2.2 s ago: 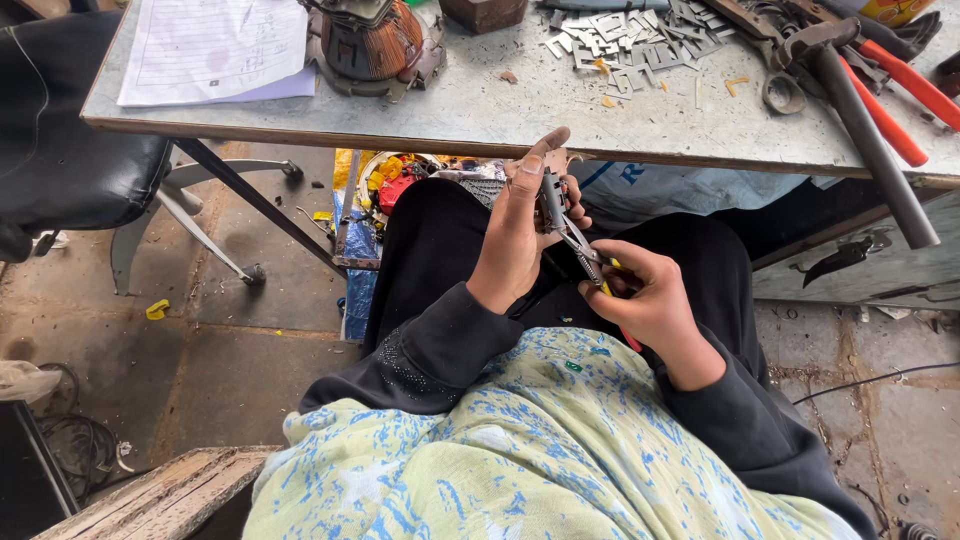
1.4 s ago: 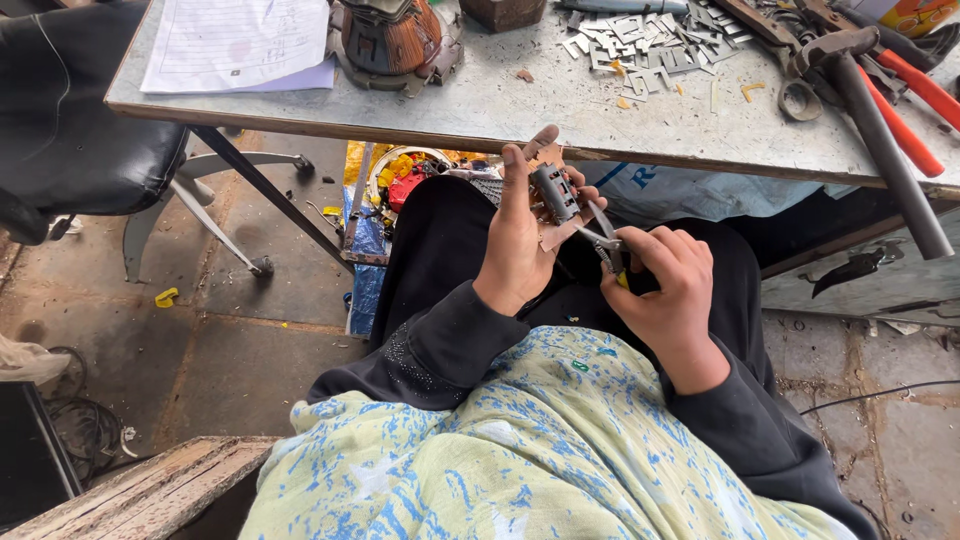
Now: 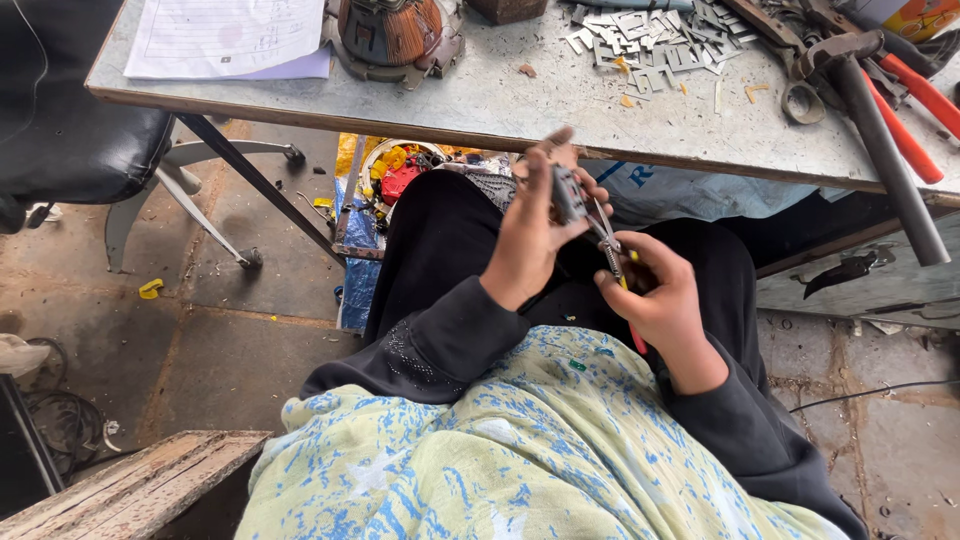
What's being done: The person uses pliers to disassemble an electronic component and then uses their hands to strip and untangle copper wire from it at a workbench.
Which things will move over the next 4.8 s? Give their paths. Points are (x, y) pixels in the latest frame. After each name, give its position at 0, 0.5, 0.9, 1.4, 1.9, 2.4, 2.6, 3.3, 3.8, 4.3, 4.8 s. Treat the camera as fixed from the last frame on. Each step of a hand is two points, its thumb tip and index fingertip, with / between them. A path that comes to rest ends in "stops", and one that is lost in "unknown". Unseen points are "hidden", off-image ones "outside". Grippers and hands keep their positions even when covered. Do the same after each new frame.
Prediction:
pliers with yellow and red handles: (614, 256) (615, 252) (613, 253) (621, 245) (611, 252) (614, 254) (612, 261) (600, 275) (572, 258) (599, 250) (616, 258)
brown circuit board with coils: (559, 192) (554, 195) (552, 188) (552, 188) (555, 191) (571, 192) (577, 189) (563, 197) (524, 205) (515, 186) (510, 175)
left hand: (530, 162)/(568, 135) (532, 167)/(553, 133) (533, 168)/(549, 130) (535, 173)/(540, 130) (563, 179)/(556, 132) (604, 192)/(582, 139) (606, 190)/(598, 137) (606, 223)/(574, 136) (560, 218)/(557, 174) (484, 163)/(516, 132) (518, 171)/(518, 135)
right hand: (601, 279)/(608, 247) (615, 271)/(622, 234) (614, 270)/(621, 232) (617, 261)/(626, 223) (612, 273)/(617, 234) (606, 275)/(613, 238) (601, 288)/(600, 265) (579, 283)/(608, 242) (573, 292)/(597, 213) (610, 288)/(631, 232) (623, 290)/(647, 238)

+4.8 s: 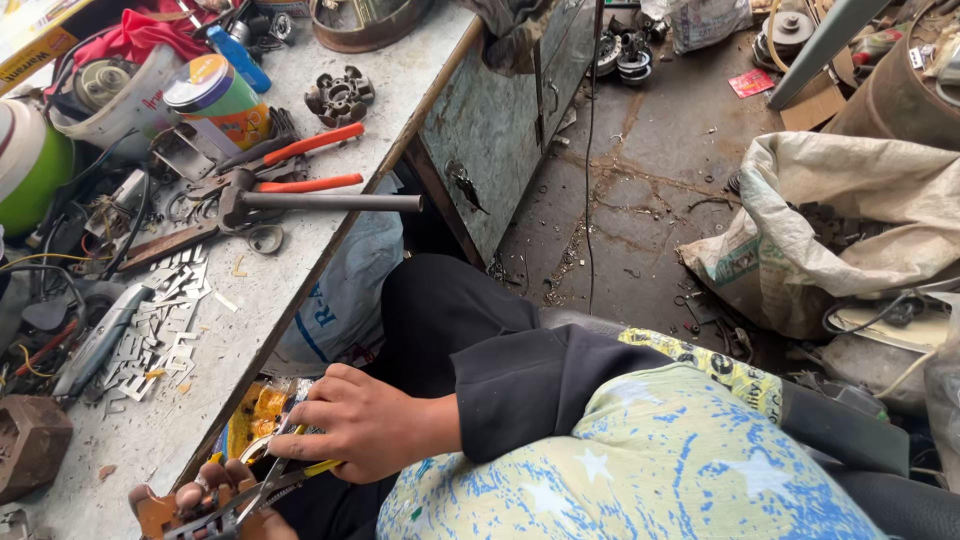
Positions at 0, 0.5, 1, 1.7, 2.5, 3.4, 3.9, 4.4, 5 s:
pliers with yellow and red handles: (285, 477) (315, 448) (350, 427) (313, 447) (284, 474) (287, 493) (273, 480) (275, 467) (273, 495)
brown circuit board with coils: (192, 519) (239, 464) (239, 438) (208, 466) (207, 499) (196, 504) (192, 518) (180, 518) outside
left hand: (186, 515)/(155, 497) (154, 488)/(181, 421) (168, 459)/(201, 397) (137, 475)/(178, 406) (141, 517)/(155, 458) (181, 500)/(180, 468) outside/(164, 466) outside/(146, 466) outside/(124, 494)
right hand: (334, 460)/(269, 452) (369, 450)/(324, 418) (379, 463)/(341, 441) (362, 474)/(330, 475) (324, 502)/(290, 500) (323, 493)/(270, 474) (308, 483)/(257, 467) (302, 468)/(256, 454) (323, 489)/(304, 522)

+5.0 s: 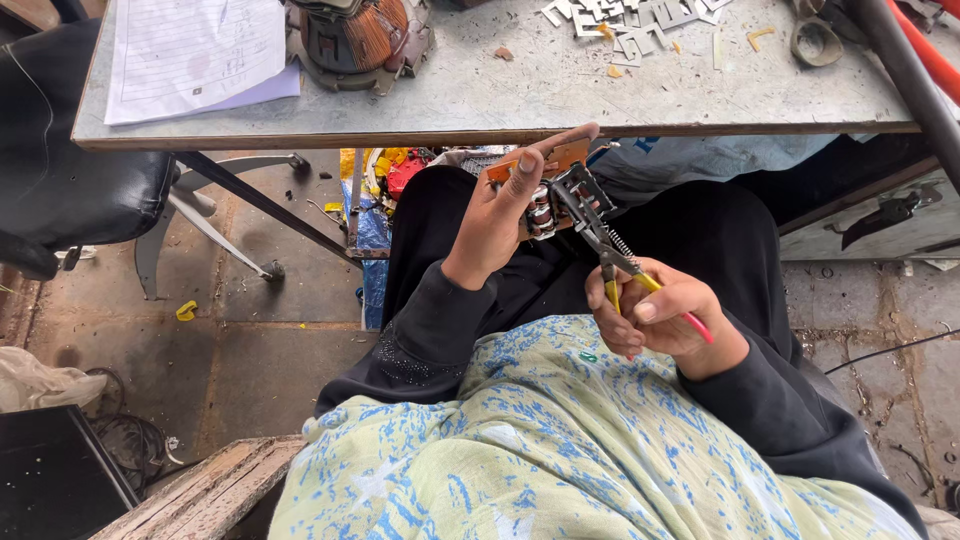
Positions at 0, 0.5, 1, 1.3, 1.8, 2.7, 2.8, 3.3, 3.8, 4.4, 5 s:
pliers with yellow and red handles: (615, 261) (596, 260) (643, 236) (635, 232) (618, 246) (624, 244) (621, 237) (615, 236) (621, 231) (640, 238) (634, 234)
brown circuit board with coils: (552, 187) (567, 204) (545, 200) (555, 191) (561, 221) (564, 207) (592, 196) (562, 180) (552, 174) (566, 184) (583, 192)
left hand: (529, 162)/(583, 131) (578, 178)/(558, 141) (512, 147)/(557, 143) (533, 150)/(581, 149) (567, 171)/(611, 203) (547, 152)/(578, 160) (571, 179)/(583, 155) (509, 128)/(581, 120) (485, 133)/(558, 104) (501, 138)/(581, 112) (539, 144)/(600, 136)
right hand: (649, 310)/(600, 301) (604, 286)/(602, 239) (645, 275)/(646, 218) (643, 255)/(637, 211) (630, 271)/(625, 222) (618, 279)/(628, 233) (614, 275)/(622, 228) (619, 261)/(628, 215) (624, 253)/(636, 205) (616, 266)/(620, 223) (625, 262)/(635, 215)

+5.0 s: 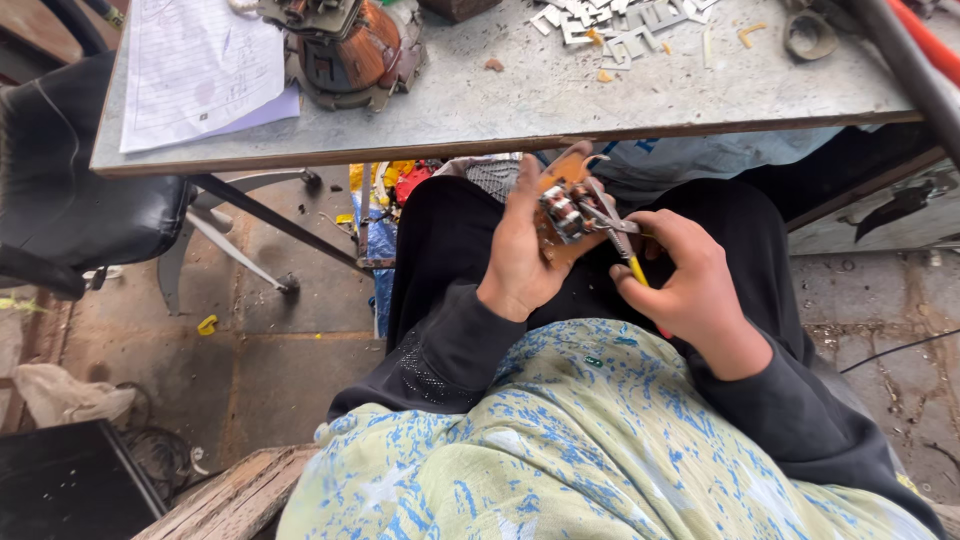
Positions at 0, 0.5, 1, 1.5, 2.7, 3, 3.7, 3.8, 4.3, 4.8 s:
pliers with yellow and red handles: (624, 245) (646, 212) (721, 191) (736, 67) (711, 54) stops
brown circuit board with coils: (567, 207) (585, 208) (552, 170) (539, 174) (529, 198) (508, 101) stops
left hand: (522, 162)/(585, 149) (594, 199)/(609, 170) (576, 185)/(566, 119) (553, 175)/(546, 112) (550, 179)/(555, 155) (545, 67)/(515, 34) (576, 302)/(576, 270) (567, 303)/(566, 273) (565, 288)/(558, 271) (587, 296)/(587, 280)
right hand: (619, 272)/(626, 226) (642, 245)/(651, 178) (684, 217)/(715, 143) (666, 123)/(690, 63) (596, 210)/(606, 181) (629, 189)/(642, 158) (547, 319)/(528, 294) (553, 328)/(535, 311) (552, 313)/(532, 291) (552, 312)/(531, 287)

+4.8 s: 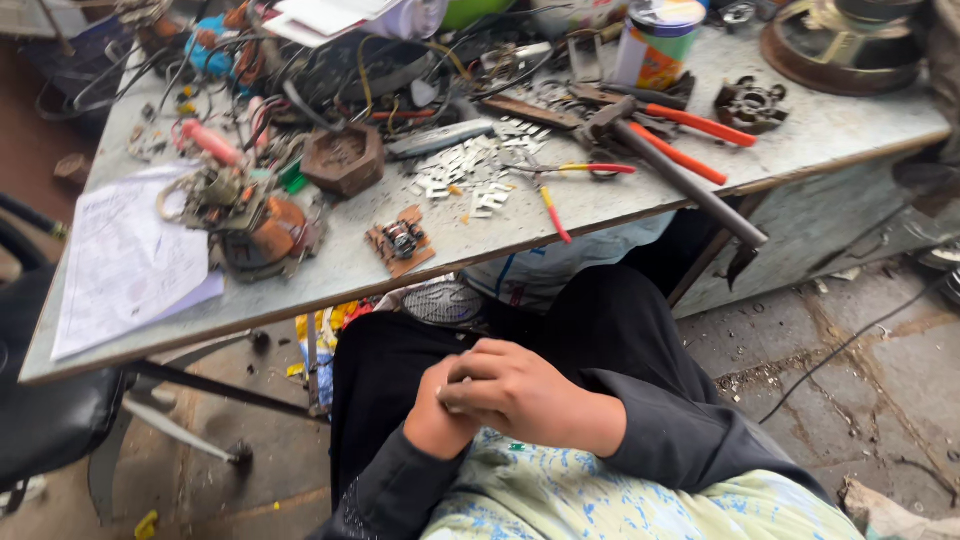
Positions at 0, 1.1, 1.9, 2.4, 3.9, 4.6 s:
small copper wire coil: hidden (495, 339) (500, 347) (508, 355) (512, 355) (478, 337)
left hand: (504, 392)/(502, 377) (483, 354)/(490, 322) (487, 359)/(495, 330) (496, 371)/(499, 342) (505, 378)/(502, 346) (471, 351)/(472, 330)
right hand: (468, 417)/(442, 399) (506, 351)/(509, 333) (512, 368)/(513, 360) (523, 376)/(523, 364) (524, 350)/(533, 337) (531, 283)/(539, 241)

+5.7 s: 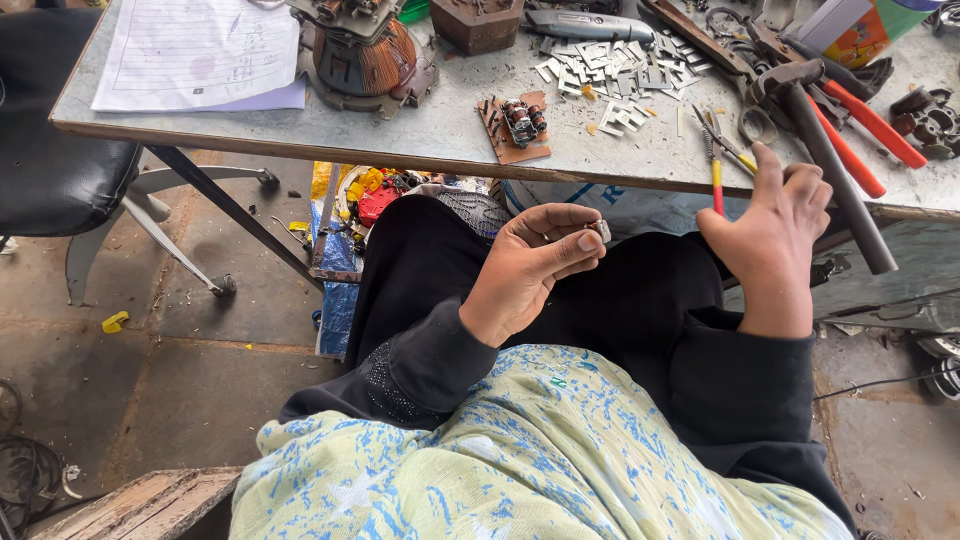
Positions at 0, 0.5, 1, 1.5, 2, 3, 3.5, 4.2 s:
pliers with yellow and red handles: (722, 154) (606, 261) (620, 273) (574, 313) (619, 288) (649, 267) (655, 269) (647, 267)
small copper wire coil: (598, 231) (583, 214) (580, 204) (544, 187) (565, 207) (607, 243) (604, 248) (592, 233)
left hand: (584, 238)/(593, 220) (565, 222)/(570, 206) (562, 217)/(561, 198) (537, 190)/(537, 178) (550, 216)/(553, 196) (593, 249)/(595, 230) (593, 256)/(587, 236) (581, 241)/(586, 227)
right hand: (707, 219)/(760, 147) (607, 326)/(614, 218) (609, 300)/(603, 242) (546, 332)/(550, 272) (583, 322)/(601, 251) (614, 291)/(632, 246) (621, 291)/(640, 238) (611, 293)/(634, 243)

